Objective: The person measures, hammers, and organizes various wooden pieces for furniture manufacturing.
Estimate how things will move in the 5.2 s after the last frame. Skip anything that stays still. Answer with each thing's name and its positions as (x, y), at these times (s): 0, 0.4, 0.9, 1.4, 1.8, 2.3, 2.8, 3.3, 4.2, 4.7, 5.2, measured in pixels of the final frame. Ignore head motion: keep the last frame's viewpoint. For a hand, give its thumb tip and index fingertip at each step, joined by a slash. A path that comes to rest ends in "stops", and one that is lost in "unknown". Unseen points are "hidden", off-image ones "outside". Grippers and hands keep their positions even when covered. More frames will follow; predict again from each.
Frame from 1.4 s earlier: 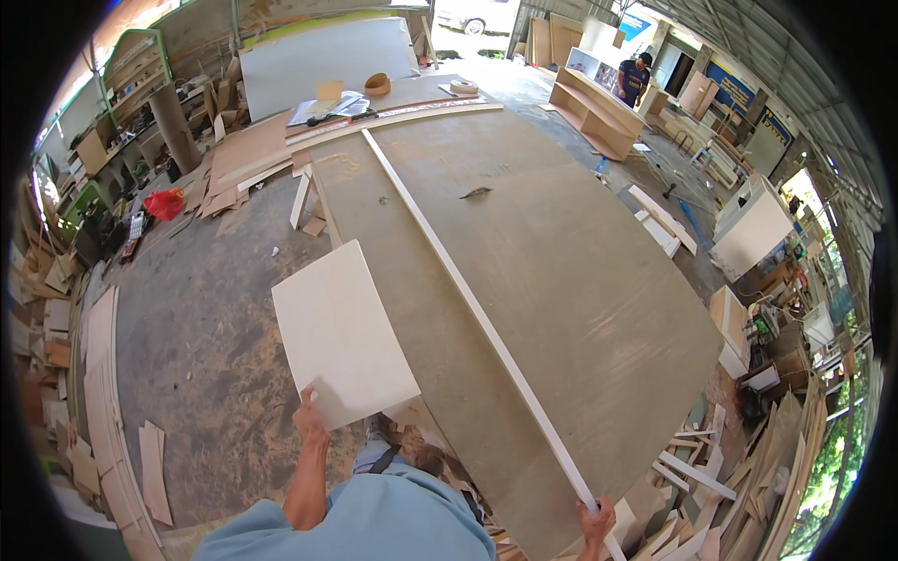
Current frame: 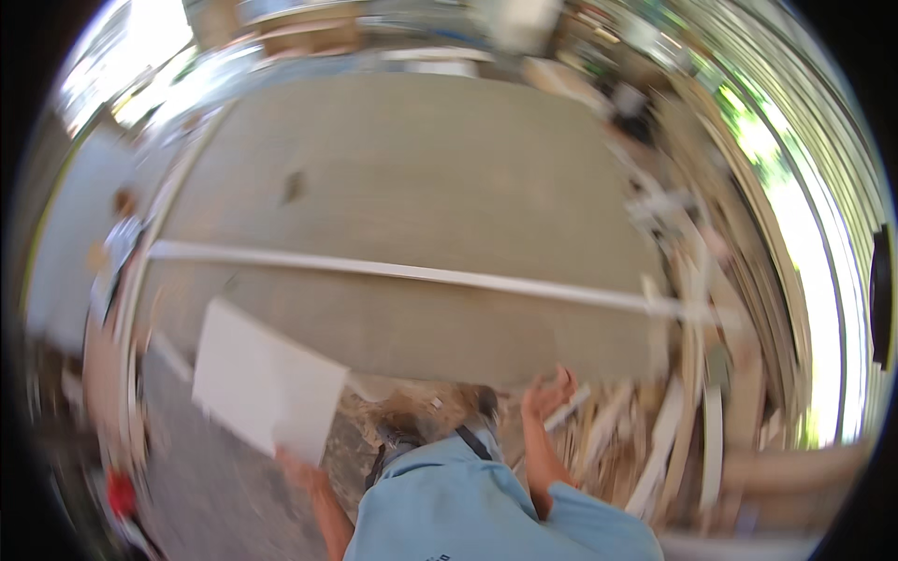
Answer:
small white rectangular board: (267, 381) (315, 379) (455, 396) (650, 411) (748, 426) (735, 362) (740, 313) (740, 313) (740, 313) hidden hidden
large white laminated plywood panel: hidden hidden hidden hidden hidden hidden (628, 349) (649, 335) (734, 365) (691, 355) (620, 339)
left hand: (290, 445)/(284, 439) (285, 398)/(295, 397) (362, 394)/(370, 395) (459, 383)/(455, 385) (611, 399)/(600, 389) (624, 362)/(624, 348) (621, 368)/(622, 352) (626, 369)/(625, 352) (630, 366)/(627, 351) (631, 376)/(623, 367) (529, 419)/(538, 402)
right hand: (545, 374)/(562, 370) (596, 377)/(593, 379) (568, 361)/(565, 373) (582, 406)/(566, 402) (627, 476)/(613, 471) (682, 398)/(673, 393) (643, 377)/(647, 380) (650, 377)/(652, 377) (768, 390)/(768, 391) unknown

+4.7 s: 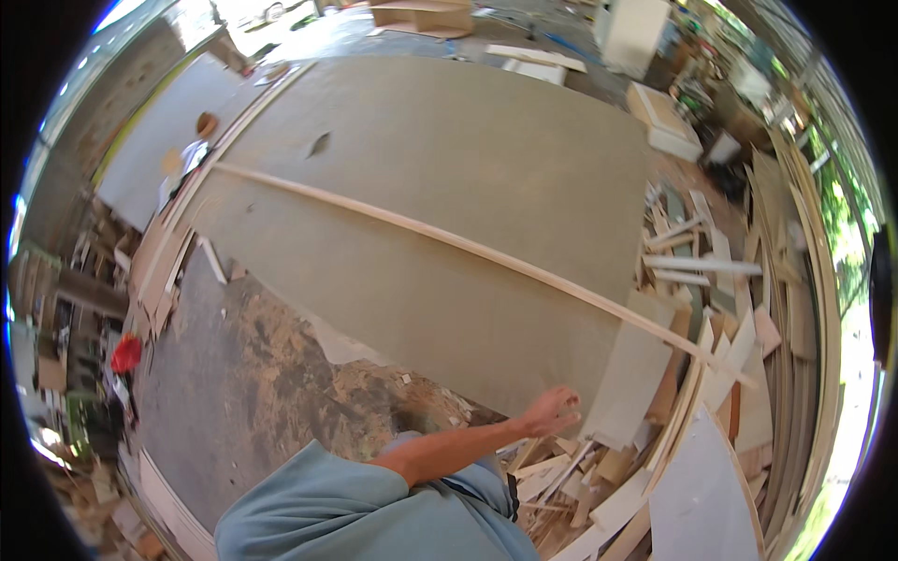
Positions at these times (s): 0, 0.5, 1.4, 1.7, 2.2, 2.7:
large white laminated plywood panel: (646, 422) (537, 355) (226, 219) (212, 176) (232, 182) (184, 249)
left hand: (576, 419)/(574, 405) (399, 391)/(426, 384) (202, 272)/(221, 267) (211, 336)/(227, 338) (229, 389)/(228, 392) (203, 318)/(208, 321)

